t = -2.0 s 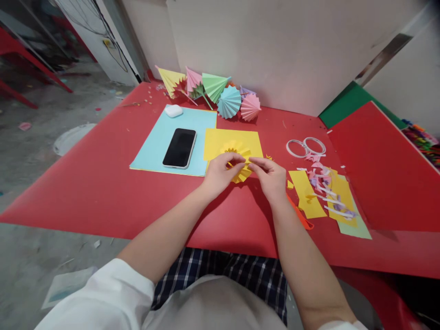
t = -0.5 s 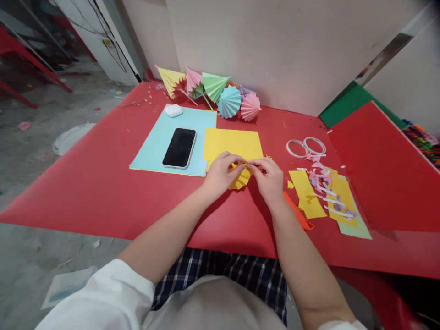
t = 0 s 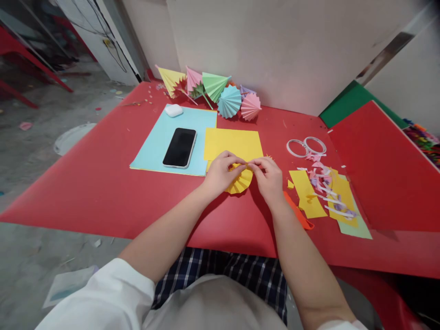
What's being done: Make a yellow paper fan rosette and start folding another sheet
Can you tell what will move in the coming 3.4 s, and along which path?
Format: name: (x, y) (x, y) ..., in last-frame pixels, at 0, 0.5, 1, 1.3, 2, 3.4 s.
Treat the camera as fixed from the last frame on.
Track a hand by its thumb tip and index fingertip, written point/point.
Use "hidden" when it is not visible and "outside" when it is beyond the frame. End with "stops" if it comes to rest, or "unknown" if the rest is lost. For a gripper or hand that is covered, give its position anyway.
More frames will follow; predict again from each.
right hand: (251, 164)/(249, 166) (257, 160)/(252, 158) (251, 164)/(250, 165) (249, 165)/(248, 165) (247, 166)/(247, 167) (252, 163)/(250, 165)

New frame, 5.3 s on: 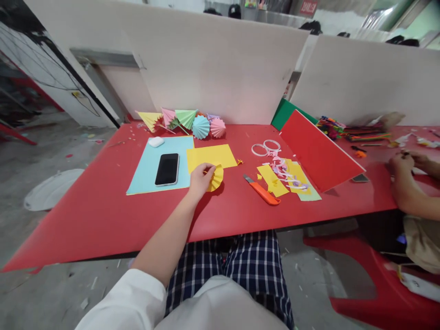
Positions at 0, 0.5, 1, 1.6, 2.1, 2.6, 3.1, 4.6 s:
yellow pleated paper rosette: (215, 177) (216, 185) (213, 190) (217, 177) (218, 161) (217, 164) (217, 169) (218, 165)
left hand: (214, 167)/(215, 169) (214, 174)/(215, 174) (214, 189)/(217, 187) (223, 185)/(222, 185) (217, 164)/(218, 166) (218, 166)/(219, 165) (219, 165)/(218, 164) (222, 165)/(223, 164)

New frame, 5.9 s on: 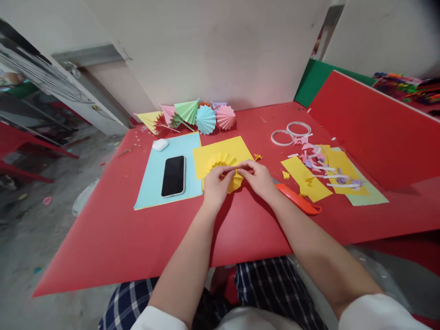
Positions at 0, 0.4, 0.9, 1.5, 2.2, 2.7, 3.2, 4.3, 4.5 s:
yellow pleated paper rosette: (227, 171) (229, 174) (231, 178) (230, 181) (231, 181) (232, 182) (233, 172) stops
left hand: (232, 171)/(235, 169) (231, 170)/(232, 167) (231, 171)/(233, 170) (230, 171)/(232, 173) (228, 171)/(230, 173) (228, 170)/(230, 172) (217, 165)/(214, 161) (217, 166)/(209, 156) (216, 166)/(211, 157)
right hand: (239, 170)/(236, 167) (239, 169)/(235, 167) (239, 168)/(236, 169) (239, 170)/(236, 171) (242, 166)/(238, 169) (241, 167)/(238, 169) (250, 158)/(248, 159) (243, 164)/(241, 161) (242, 166)/(240, 162)

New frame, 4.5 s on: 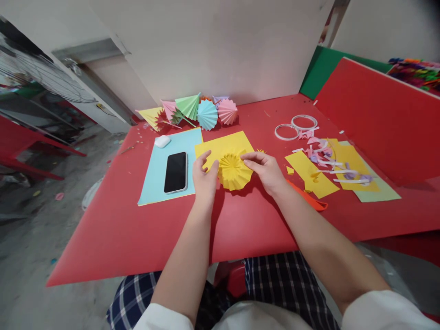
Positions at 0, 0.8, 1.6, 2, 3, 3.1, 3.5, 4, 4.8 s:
left hand: (218, 161)/(212, 152) (236, 167)/(237, 170) (232, 165)/(232, 168) (233, 165)/(232, 168) (232, 165)/(232, 164) (232, 166)/(232, 164) (233, 168)/(233, 166) stops
right hand: (245, 161)/(242, 157) (241, 165)/(239, 158) (240, 166)/(237, 159) (239, 165)/(237, 160) (240, 165)/(236, 165) (240, 165)/(236, 164) (241, 165)/(236, 161) (241, 166)/(237, 163) (241, 166)/(238, 167)

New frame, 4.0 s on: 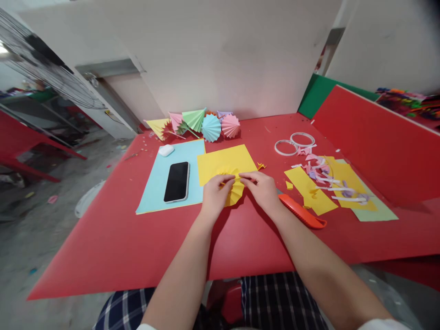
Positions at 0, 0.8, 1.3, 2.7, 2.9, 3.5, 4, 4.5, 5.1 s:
right hand: (242, 179)/(238, 175) (242, 178)/(239, 179) (240, 180)/(237, 182) (242, 180)/(241, 184) (243, 180)/(241, 184) (242, 180)/(240, 183) (241, 179)/(241, 179) (240, 178)/(240, 177) (241, 177)/(240, 175)

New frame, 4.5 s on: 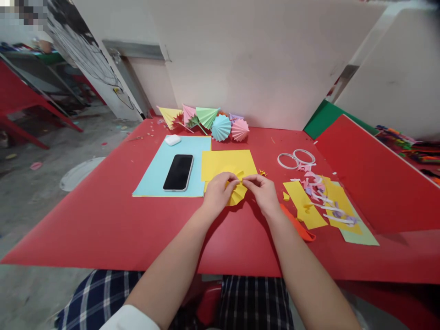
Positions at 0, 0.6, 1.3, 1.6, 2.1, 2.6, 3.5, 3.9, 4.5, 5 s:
yellow pleated paper rosette: (235, 188) (235, 181) (232, 177) (234, 179) (235, 179) (236, 183) (235, 187) (236, 191) stops

